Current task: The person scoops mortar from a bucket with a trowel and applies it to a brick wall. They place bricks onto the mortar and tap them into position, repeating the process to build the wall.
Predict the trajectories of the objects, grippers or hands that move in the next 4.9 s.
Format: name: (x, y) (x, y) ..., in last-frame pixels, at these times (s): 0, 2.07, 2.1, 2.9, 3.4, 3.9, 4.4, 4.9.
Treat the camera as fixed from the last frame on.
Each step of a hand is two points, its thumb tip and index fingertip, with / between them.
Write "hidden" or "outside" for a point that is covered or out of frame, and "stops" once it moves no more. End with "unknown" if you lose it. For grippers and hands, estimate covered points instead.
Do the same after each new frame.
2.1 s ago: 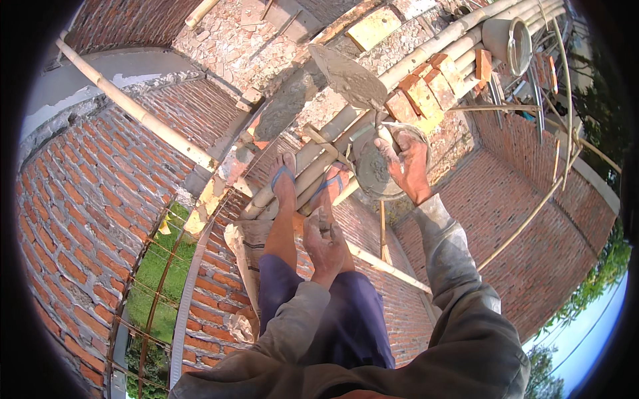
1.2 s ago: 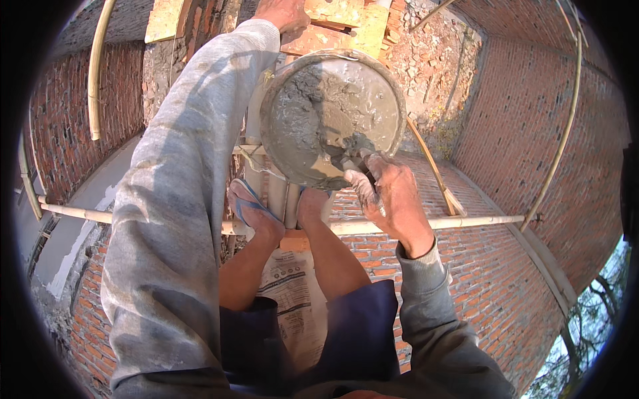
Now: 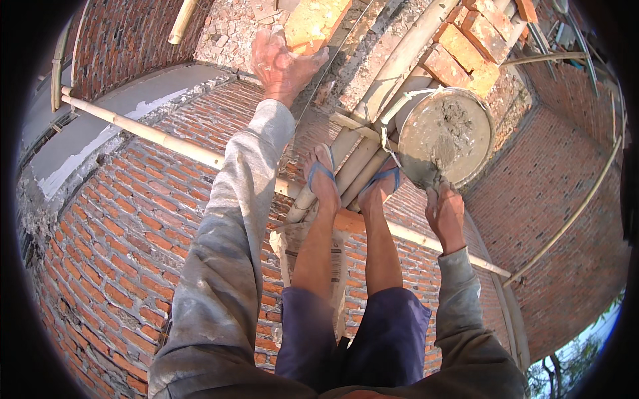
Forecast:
steel trowel with wooden handle: (435, 168) (365, 46) (356, 41) (335, 32) (372, 32) (371, 43) (325, 82) (382, 169)
yellow-orange clay brick: (316, 20) (326, 34) stops
left hand: (324, 52)/(299, 42) (310, 37)/(303, 31) (310, 37)/(303, 31) (307, 33)/(306, 28) (304, 42)/(303, 32) (305, 36)/(299, 28) (323, 19)/(308, 9) (287, 55)/(267, 42)
right hand: (432, 192)/(438, 190) (385, 100)/(394, 110) (376, 92)/(386, 102) (341, 76)/(351, 91) (370, 67)/(376, 89) (366, 78)/(367, 93) (322, 110)/(329, 114) (385, 240)/(388, 237)

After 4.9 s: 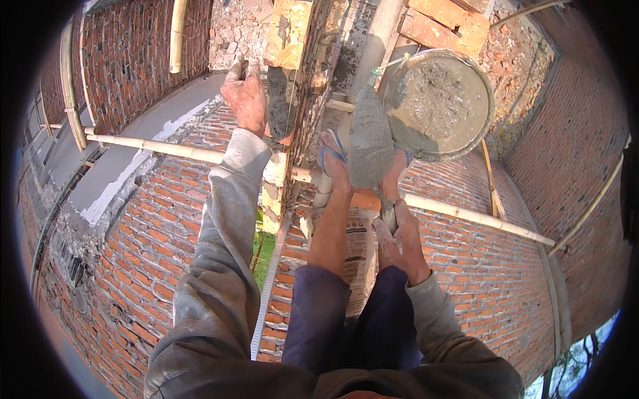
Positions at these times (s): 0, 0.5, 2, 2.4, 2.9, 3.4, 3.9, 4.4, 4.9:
steel trowel with wooden handle: (370, 148) (456, 134) (455, 132) (471, 123) (474, 136) (468, 128) (454, 125) (457, 118) (461, 124)
left hand: (261, 65)/(243, 58) (384, 208)/(384, 200) (395, 191)/(390, 180) (379, 178)/(374, 168) (351, 153)/(340, 143) (287, 36)/(267, 18) (285, 75)/(283, 30) (268, 68)/(292, 25) (274, 67)/(292, 24)
right hand: (381, 216)/(386, 213) (472, 166)/(472, 158) (467, 178)/(478, 179) (481, 189)/(490, 177) (474, 196)/(485, 189) (469, 186)/(474, 186) (472, 166)/(480, 157) (473, 159)/(482, 149) (475, 155)/(482, 144)

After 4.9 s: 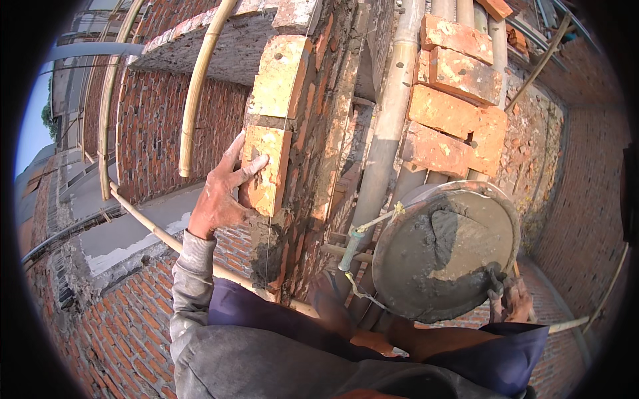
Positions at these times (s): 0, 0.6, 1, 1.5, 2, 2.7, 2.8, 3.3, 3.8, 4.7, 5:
steel trowel with wooden handle: (479, 259) (471, 243) (517, 264) (523, 226) (511, 237) (234, 146) (241, 144) (243, 141) (349, 155) (504, 228) (504, 228)
yellow-orange clay brick: (265, 170) (266, 163) (265, 165) (268, 154) (270, 154) (267, 161) (269, 159) (267, 160) (262, 167) stops
left hand: (256, 206)/(268, 158) (258, 195)/(271, 151) (260, 210)/(245, 169) (289, 191)/(258, 151) (284, 188)/(256, 150) (283, 203)/(254, 175) (283, 203)/(255, 174) (284, 204)/(258, 180) (255, 198)/(218, 170) (184, 215)/(177, 201) (204, 234)/(199, 223)
right hand: (494, 295)/(503, 280) (498, 290)/(507, 282) (541, 310)/(538, 311) (533, 306)/(532, 299) (530, 298)/(526, 298) (291, 162)/(305, 142) (297, 159)/(307, 140) (287, 158)/(302, 136) (486, 248)/(487, 185) (544, 143)/(538, 116) (477, 51)/(481, 24)

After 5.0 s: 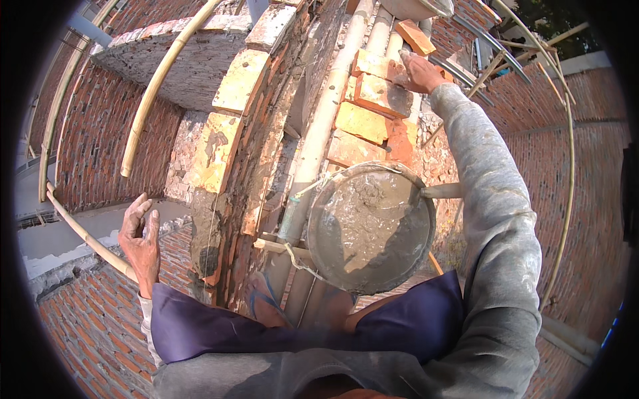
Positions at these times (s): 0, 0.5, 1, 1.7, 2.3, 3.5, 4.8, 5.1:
steel trowel with wooden handle: (419, 192) (419, 192) (419, 192) (419, 192) (419, 192) (433, 189) (221, 250) (237, 205)
pale orange clay brick: (381, 67) (371, 63) (205, 132) (187, 218) (198, 222) (203, 217) stops
left hand: (151, 213)/(148, 203) (161, 236)/(154, 225) (213, 186)/(176, 110) (196, 245)/(182, 213) (201, 236)/(189, 210) (197, 220)/(193, 205) (198, 217)/(194, 195) (198, 215)/(194, 196)
right hand: (396, 79)/(404, 59) (370, 54)/(380, 44) (260, 41)/(244, 42) (321, 117)/(329, 98) (393, 161)/(395, 136) (456, 201)/(450, 182) (221, 256)/(235, 254) (247, 243)/(271, 231)

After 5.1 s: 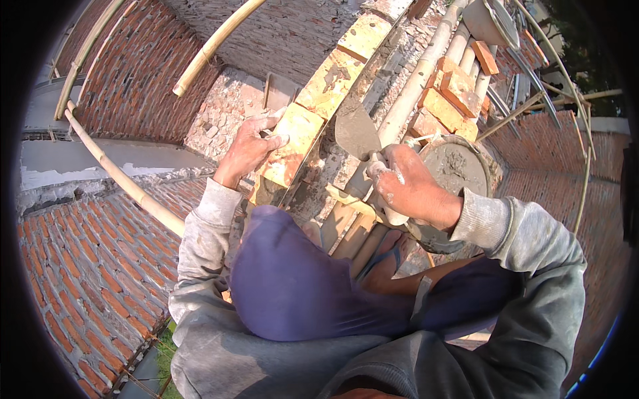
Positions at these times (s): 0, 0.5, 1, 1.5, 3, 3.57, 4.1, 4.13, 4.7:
steel trowel with wooden handle: (357, 133) (498, 130) (435, 88) (306, 91) (310, 84) (298, 126) (399, 92) (403, 99) (326, 177)
pale orange clay brick: (291, 145) (292, 144) (291, 145) (289, 146) (291, 149) (287, 158) (289, 149) (288, 148) (293, 147)
left hand: (284, 139)/(280, 122) (289, 140)/(288, 123) (282, 144)/(277, 126) (273, 162)/(267, 155) (279, 164)/(270, 143) (275, 164)/(271, 145) (277, 160)/(275, 148) (277, 159)/(275, 145) (292, 141)/(285, 114)
right hand: (373, 166)/(384, 165) (526, 214)/(531, 190) (495, 173)/(498, 147) (366, 147)/(366, 133) (371, 142)/(377, 133) (356, 174)/(363, 168) (423, 164)/(438, 161) (425, 165)/(440, 168) (369, 201)/(359, 188)

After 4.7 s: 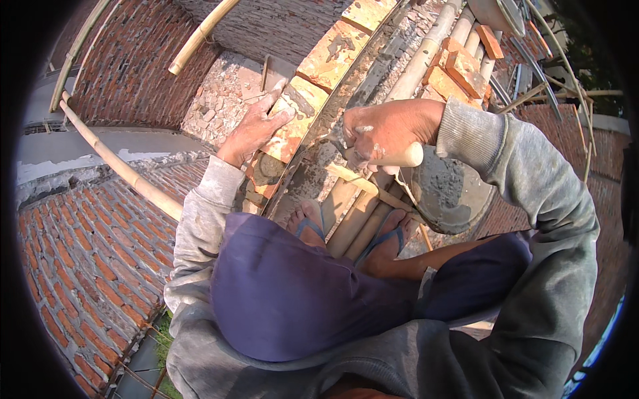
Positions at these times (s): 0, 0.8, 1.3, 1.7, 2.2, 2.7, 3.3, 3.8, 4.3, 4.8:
steel trowel with wooden handle: (329, 148) (428, 31) (502, 152) (463, 170) (473, 138) (460, 171) (460, 180) (322, 172) (311, 171) (310, 171)
left hand: (292, 112)/(285, 86) (290, 114)/(291, 89) (263, 109)/(256, 82) (236, 75)/(221, 48) (312, 29)/(309, 6) (257, 112)/(240, 98) (267, 150)/(252, 138) (274, 155)/(276, 137) (268, 151)/(271, 138) (267, 153)/(269, 136)
right hand: (375, 174)/(364, 161) (477, 58)/(491, 73) (561, 193)/(559, 176) (488, 206)/(492, 199) (516, 168)/(517, 160) (473, 186)/(474, 178) (480, 269)/(483, 282) (318, 220)/(307, 232) (310, 223)/(300, 239) (310, 223)/(300, 237)

